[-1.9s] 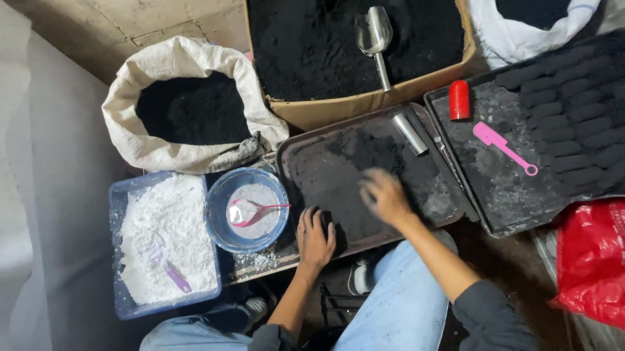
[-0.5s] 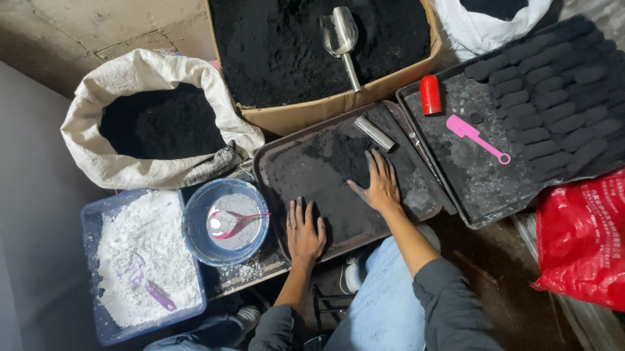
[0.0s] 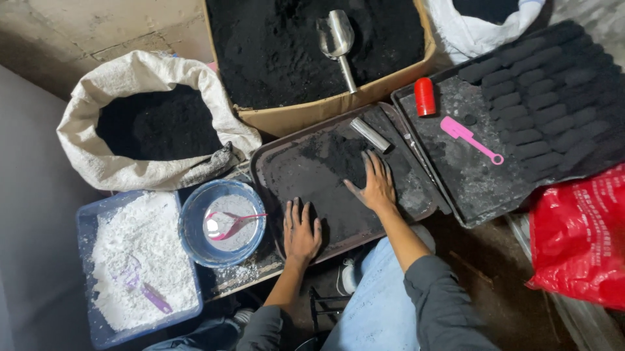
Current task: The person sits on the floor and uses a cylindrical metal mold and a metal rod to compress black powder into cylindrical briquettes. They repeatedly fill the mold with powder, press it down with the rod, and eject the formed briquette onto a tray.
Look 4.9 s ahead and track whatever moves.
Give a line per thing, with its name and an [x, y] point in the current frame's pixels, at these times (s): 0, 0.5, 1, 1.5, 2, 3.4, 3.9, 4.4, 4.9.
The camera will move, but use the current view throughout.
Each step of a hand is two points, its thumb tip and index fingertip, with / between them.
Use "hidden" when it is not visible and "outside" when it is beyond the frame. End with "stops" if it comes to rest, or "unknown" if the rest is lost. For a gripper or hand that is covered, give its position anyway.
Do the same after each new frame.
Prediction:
cylindrical metal mold: [371, 136] [371, 136] [371, 136] [371, 136] [370, 129] [318, 197] [316, 213] stops
right hand: [347, 182]/[364, 155] [348, 182]/[365, 154] [337, 183]/[353, 148] [330, 155]/[342, 138] [351, 148]/[361, 134] [321, 211]/[331, 194] [316, 219]/[320, 200] [329, 218]/[334, 206] [309, 228]/[312, 207]

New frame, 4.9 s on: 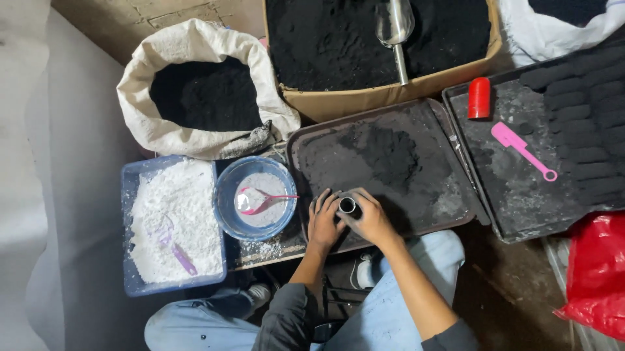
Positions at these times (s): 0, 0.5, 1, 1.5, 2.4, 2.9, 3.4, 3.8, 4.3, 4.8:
left hand: [347, 220]/[343, 200] [357, 212]/[355, 194] [363, 193]/[356, 198] [363, 191]/[357, 198] [359, 200]/[354, 199] stops
right hand: [338, 216]/[343, 196] [347, 217]/[354, 188] [375, 173]/[391, 144] [384, 167]/[386, 157] [356, 164]/[354, 185] [349, 174]/[346, 189] [373, 170]/[385, 160] [369, 181]/[374, 176] [382, 159]/[373, 180] [350, 179]/[348, 180]

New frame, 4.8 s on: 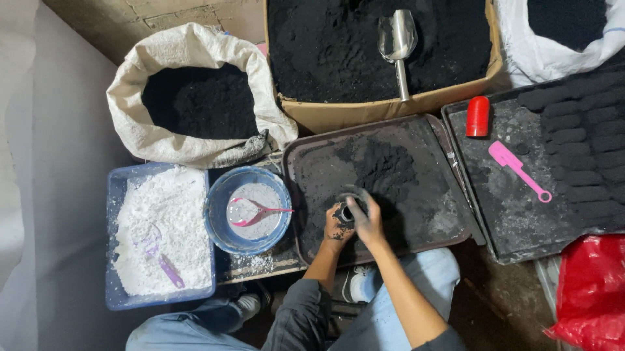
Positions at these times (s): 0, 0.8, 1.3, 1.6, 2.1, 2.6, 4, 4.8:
left hand: [357, 215]/[353, 213] [357, 210]/[350, 213] [348, 216]/[346, 218] [347, 216]/[346, 219] [351, 217]/[347, 218] [355, 216]/[348, 216] [355, 214]/[350, 208] [354, 213]/[348, 195]
right hand: [347, 194]/[345, 194] [361, 172]/[367, 165] [381, 164]/[372, 185] [365, 181]/[362, 197] [366, 191]/[369, 182] [366, 211]/[362, 204] [348, 196]/[341, 207] [349, 197]/[343, 213]

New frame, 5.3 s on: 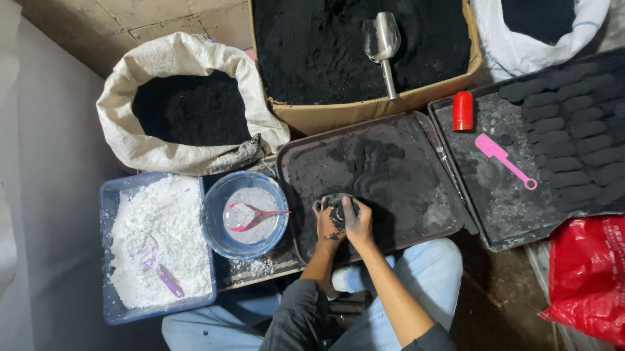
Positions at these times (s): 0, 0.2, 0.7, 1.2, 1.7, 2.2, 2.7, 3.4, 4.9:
long dark metal rod: [445, 175] [445, 175] [445, 175] [445, 175] [445, 175] [445, 175] [445, 175] [445, 175] [434, 199]
left hand: [348, 212]/[344, 197] [347, 216]/[342, 198] [351, 212]/[347, 208] [351, 213]/[344, 208] [344, 217]/[340, 197] [341, 211]/[335, 196] [357, 212]/[346, 211] [349, 204]/[350, 206] [351, 202]/[347, 211]
right hand: [344, 193]/[340, 211] [345, 194]/[340, 211] [347, 192]/[342, 197] [364, 188]/[367, 175] [336, 215]/[339, 210] [338, 228]/[343, 218] [377, 194]/[382, 190] [344, 223]/[345, 206] [427, 189]/[418, 200]

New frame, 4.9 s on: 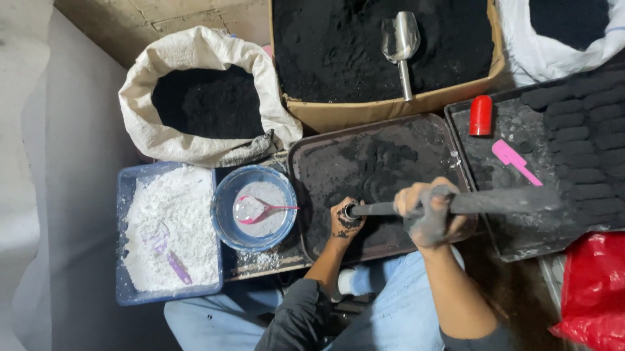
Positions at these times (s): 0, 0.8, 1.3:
long dark metal rod: [444, 204] [374, 205] [376, 194]
right hand: [438, 194]/[427, 204] [353, 197]/[355, 197] [358, 182]/[356, 201]

